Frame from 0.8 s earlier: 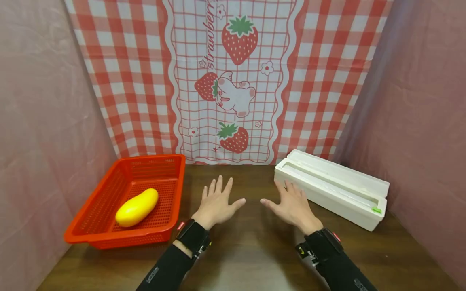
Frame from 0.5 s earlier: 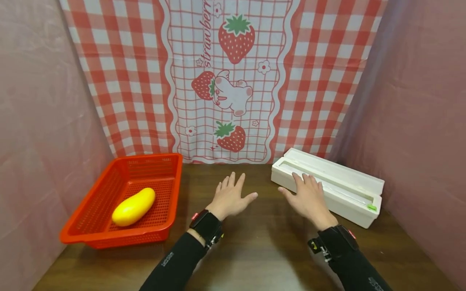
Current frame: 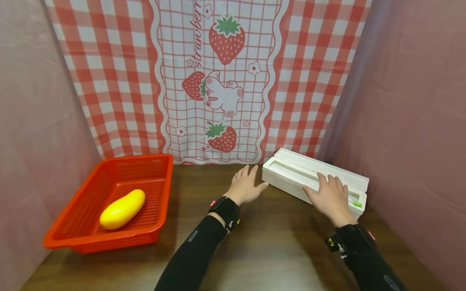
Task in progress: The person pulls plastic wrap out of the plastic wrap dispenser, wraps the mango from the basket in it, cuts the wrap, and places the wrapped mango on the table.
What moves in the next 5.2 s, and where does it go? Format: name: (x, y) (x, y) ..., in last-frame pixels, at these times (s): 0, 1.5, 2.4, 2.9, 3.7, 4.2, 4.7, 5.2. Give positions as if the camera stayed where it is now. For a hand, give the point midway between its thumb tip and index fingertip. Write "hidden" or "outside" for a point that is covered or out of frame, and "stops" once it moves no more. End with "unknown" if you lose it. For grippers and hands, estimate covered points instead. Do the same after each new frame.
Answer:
white plastic wrap dispenser: (314, 183) (312, 183) (269, 177) (251, 176) (234, 175) (235, 173) stops
left hand: (266, 173) (273, 169) (239, 170) (221, 173) (205, 174) (206, 171) (208, 168) (218, 168)
right hand: (314, 179) (348, 197) (303, 183) (287, 178) (270, 175) (270, 173) (270, 171) (262, 172)

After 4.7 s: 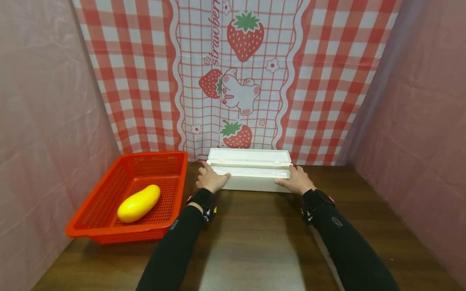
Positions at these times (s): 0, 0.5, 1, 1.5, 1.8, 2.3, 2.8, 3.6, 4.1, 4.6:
left hand: (222, 167) (233, 168) (231, 166) (224, 165) (224, 165) (226, 165) (224, 165) (225, 166) (227, 159) (226, 156)
right hand: (286, 172) (278, 174) (276, 168) (283, 170) (282, 167) (282, 165) (282, 164) (283, 164) (282, 162) (283, 159)

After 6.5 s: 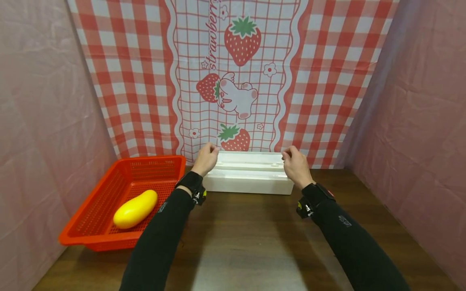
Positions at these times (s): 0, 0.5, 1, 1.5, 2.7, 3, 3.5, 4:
left hand: (222, 149) (222, 148) (221, 145) (220, 143) (218, 139) stops
right hand: (287, 153) (290, 151) (291, 147) (292, 145) (295, 143) (296, 142) (297, 142) (299, 140)

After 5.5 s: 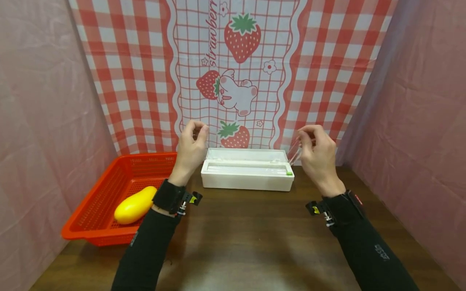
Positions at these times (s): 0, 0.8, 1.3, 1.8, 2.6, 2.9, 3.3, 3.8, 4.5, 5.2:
clear plastic wrap sheet: (251, 145) (252, 145) (253, 146) (252, 152) (252, 172) (252, 188) (252, 205) (251, 215) (250, 219) (249, 223)
left hand: (212, 129) (210, 126) (208, 127) (207, 133) (218, 154) (227, 176) (231, 197) (231, 226) (222, 244) (215, 258)
right hand: (304, 131) (309, 130) (312, 131) (310, 138) (300, 159) (296, 174) (288, 198) (287, 230) (294, 253) (302, 262)

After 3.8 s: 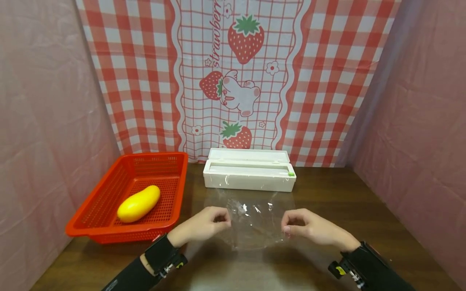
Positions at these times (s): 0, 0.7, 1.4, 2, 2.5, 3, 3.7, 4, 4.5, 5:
clear plastic wrap sheet: (253, 215) (252, 219) (252, 222) (252, 224) (253, 226) (251, 225) (250, 228) stops
left hand: (234, 225) (224, 243) (217, 257) (218, 264) (218, 268) (218, 268) (224, 250) (214, 211) (183, 169) (161, 181)
right hand: (289, 230) (296, 253) (304, 262) (300, 269) (302, 273) (290, 264) stops

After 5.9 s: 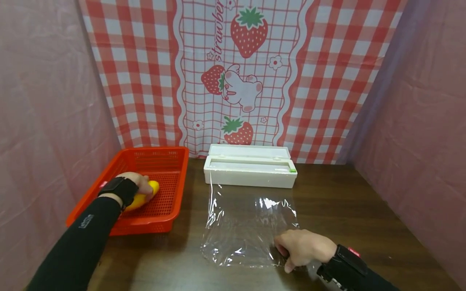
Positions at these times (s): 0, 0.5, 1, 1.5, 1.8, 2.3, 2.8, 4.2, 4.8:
yellow mango: (141, 196) (143, 192) (155, 177) (183, 158) (207, 166) (235, 182) (259, 224) (262, 253) (263, 252)
left hand: (152, 187) (160, 185) (171, 171) (192, 157) (213, 166) (241, 183) (264, 226) (271, 257) (267, 256)
right hand: (290, 262) (290, 261) (290, 261) (291, 262) (291, 261) (291, 262) (290, 261) (287, 260) (274, 255)

